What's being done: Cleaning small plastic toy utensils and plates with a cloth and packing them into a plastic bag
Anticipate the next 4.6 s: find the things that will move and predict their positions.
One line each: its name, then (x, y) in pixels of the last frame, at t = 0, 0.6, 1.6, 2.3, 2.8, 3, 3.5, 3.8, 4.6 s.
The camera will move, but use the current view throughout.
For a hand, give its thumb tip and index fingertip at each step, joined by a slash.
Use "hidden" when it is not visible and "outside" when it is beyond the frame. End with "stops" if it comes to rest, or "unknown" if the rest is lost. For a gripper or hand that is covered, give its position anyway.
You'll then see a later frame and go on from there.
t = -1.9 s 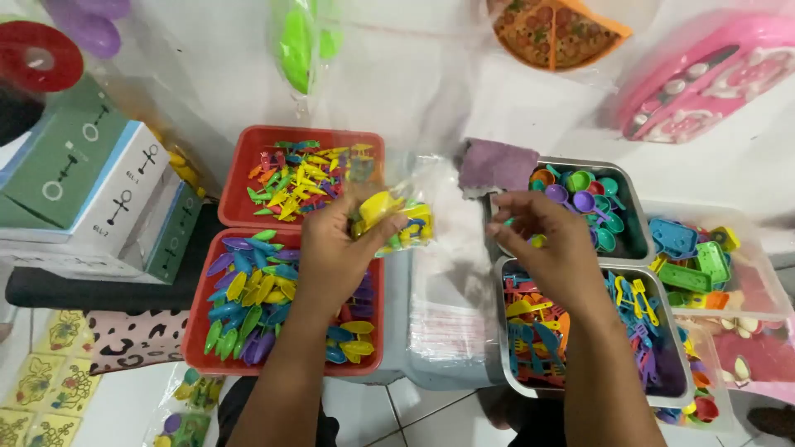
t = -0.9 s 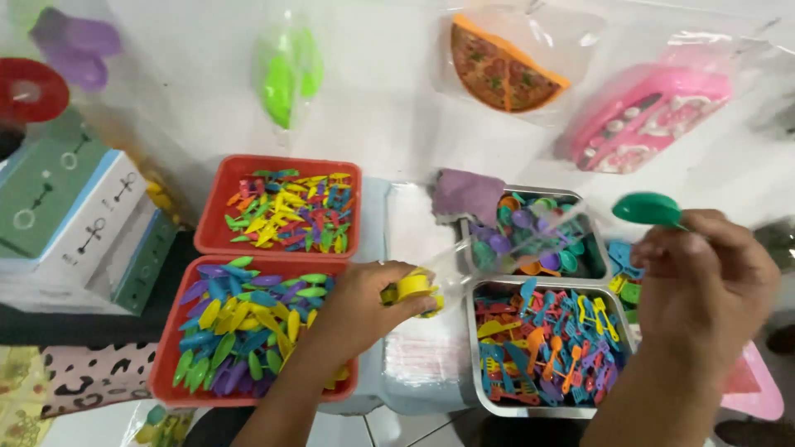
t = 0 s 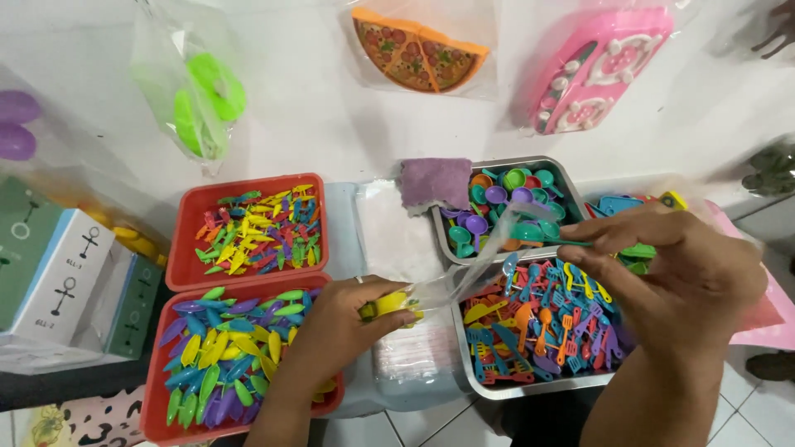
clear plastic bag of toy kitchenware: (410, 296) (413, 293) (415, 293) (406, 288) (402, 282) (400, 282) (396, 269) (390, 269) (388, 265)
teal toy frying pan: (534, 232) (509, 250) (457, 256) (426, 281) (419, 268) (416, 271) (418, 273) (410, 275) (405, 272)
left hand: (410, 321)/(403, 292) (407, 319)/(397, 296) (407, 311)/(409, 287) (405, 292)/(407, 280) (399, 286)/(402, 262) (401, 290)/(402, 264) (362, 263)/(376, 246) (354, 255)/(367, 240) (353, 252)/(357, 235)
right hand: (570, 254)/(610, 251) (548, 252)/(569, 232) (479, 233)/(474, 219) (441, 263)/(432, 240) (427, 285)/(421, 256) (427, 271)/(419, 254) (443, 243)/(436, 236) (439, 252)/(432, 241) (442, 246)/(436, 232)

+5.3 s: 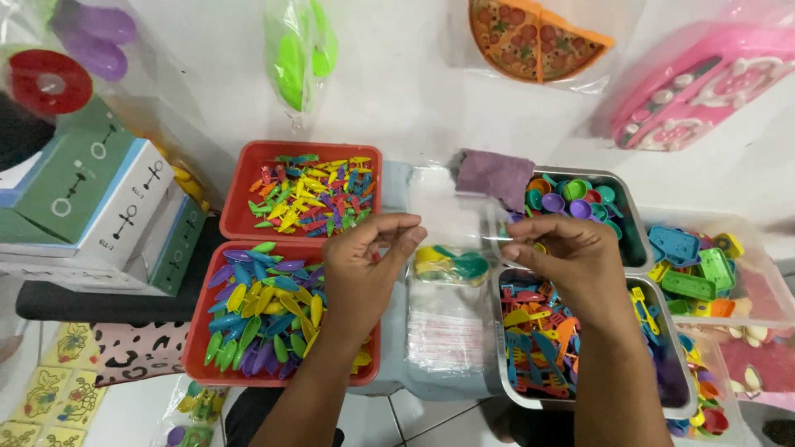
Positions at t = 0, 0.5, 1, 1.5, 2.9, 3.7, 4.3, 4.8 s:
clear plastic bag of toy kitchenware: (451, 255) (456, 255) (461, 274) (493, 278) (470, 255) (445, 314) (443, 258) (429, 270)
teal toy frying pan: (470, 264) (473, 258) (477, 277) (502, 277) (481, 243) (443, 304) (454, 237) hidden
left hand: (424, 232)/(419, 220) (422, 239)/(425, 227) (419, 240)/(419, 234) (468, 272)/(468, 236) (418, 229)/(439, 218) (443, 261)/(447, 250) (371, 255)/(438, 222) (391, 236)/(453, 229)
right hand: (502, 256)/(508, 229) (506, 246)/(508, 228) (505, 251)/(511, 233) (530, 241)/(547, 209) (481, 286)/(480, 257) (475, 327)/(450, 289) (469, 281)/(468, 274) (399, 305)/(411, 215)

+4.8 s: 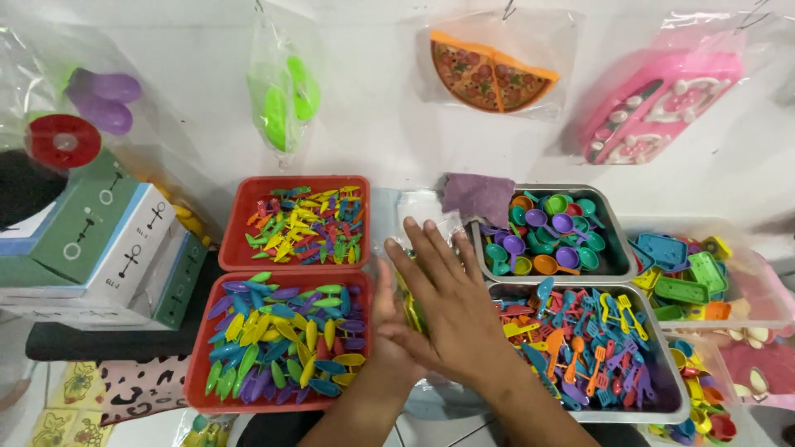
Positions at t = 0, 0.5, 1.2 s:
clear plastic bag of toy kitchenware: (410, 292) (400, 279) (423, 251)
left hand: (374, 261)/(434, 250) (424, 284)/(441, 238) (438, 293)/(425, 258)
right hand: (379, 327)/(389, 241) (391, 337)/(390, 233) (453, 287)/(454, 276)

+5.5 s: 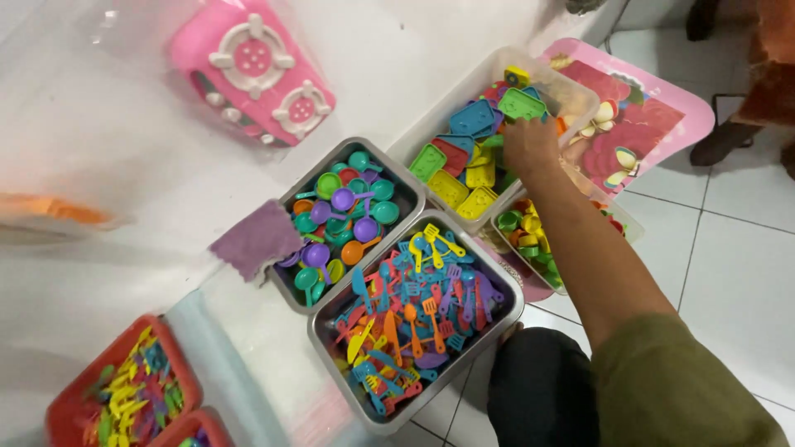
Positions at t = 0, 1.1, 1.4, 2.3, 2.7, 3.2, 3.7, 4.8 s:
green toy stove: hidden (477, 160) (428, 187) outside outside outside (110, 442) outside
purple cloth: (256, 241) (256, 241) (256, 241) (246, 223) (238, 197) (222, 383) (244, 391) (255, 392)
right hand: (511, 142)/(512, 141) (500, 167)/(496, 161) (457, 191)/(457, 186) (232, 302)/(201, 272) (182, 256)/(201, 249) outside outside outside

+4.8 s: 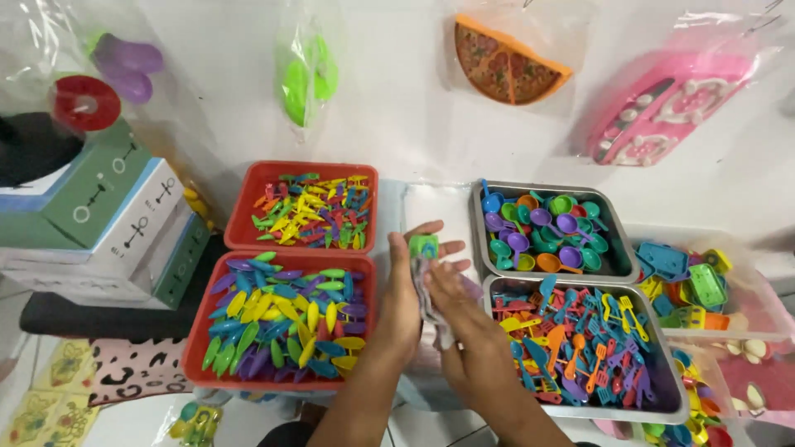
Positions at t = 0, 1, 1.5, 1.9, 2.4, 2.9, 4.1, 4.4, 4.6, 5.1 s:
green toy stove: (424, 252) (425, 268) (405, 262) (403, 264) (425, 269) (440, 265) (432, 274) (427, 273) (433, 290) (396, 269)
purple cloth: (441, 298) (449, 284) (429, 296) (422, 324) (444, 295) (457, 279) (451, 283) (445, 283) (460, 277) (423, 306)
left hand: (393, 235)/(444, 221) (386, 237)/(440, 216) (374, 236)/(416, 216) (360, 241)/(412, 219) (397, 252)/(441, 229) (429, 257)/(466, 242) (414, 249)/(444, 226) (407, 248)/(438, 225) (428, 252)/(459, 238) (360, 239)/(399, 221)
right hand: (451, 333)/(426, 277) (449, 313)/(438, 276) (435, 322)/(425, 285) (419, 340)/(416, 309) (443, 314)/(438, 283) (458, 301)/(456, 270) (452, 303)/(444, 274) (447, 304)/(444, 271) (460, 298)/(459, 262) (437, 326)/(419, 295)

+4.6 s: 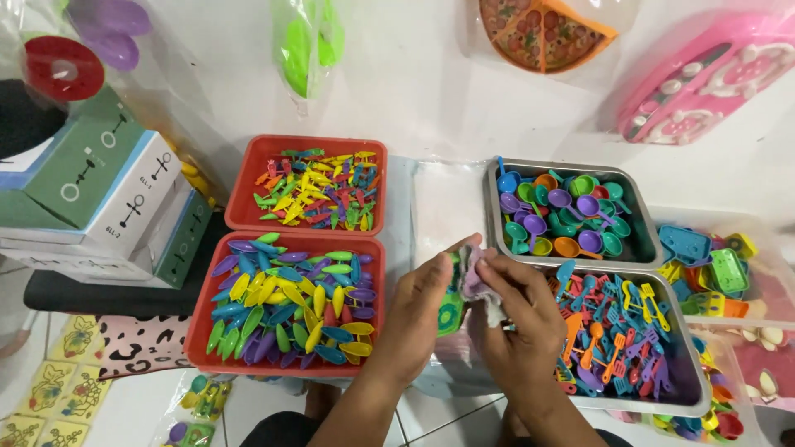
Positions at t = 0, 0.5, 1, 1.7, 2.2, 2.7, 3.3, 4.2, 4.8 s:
green toy stove: (450, 298) (408, 270) (411, 265) (451, 291) (422, 270) (433, 269) (454, 273) (461, 292) (436, 268)
purple cloth: (479, 283) (439, 314) (437, 308) (495, 279) (441, 313) (451, 292) (469, 288) (484, 291) (457, 298)
left hand: (445, 257)/(480, 239) (369, 237)/(413, 217) (377, 272)/(419, 235) (481, 298)/(467, 233) (396, 239)/(429, 225) (403, 244)/(452, 230) (427, 260)/(471, 237) (438, 271)/(480, 239) (401, 256)/(455, 224)
right hand: (478, 305)/(479, 266) (451, 335)/(433, 300) (452, 342)/(434, 307) (495, 301)/(485, 268) (454, 337)/(430, 301) (451, 317)/(439, 288) (470, 312)/(463, 278) (478, 304)/(482, 279) (446, 311)/(436, 301)

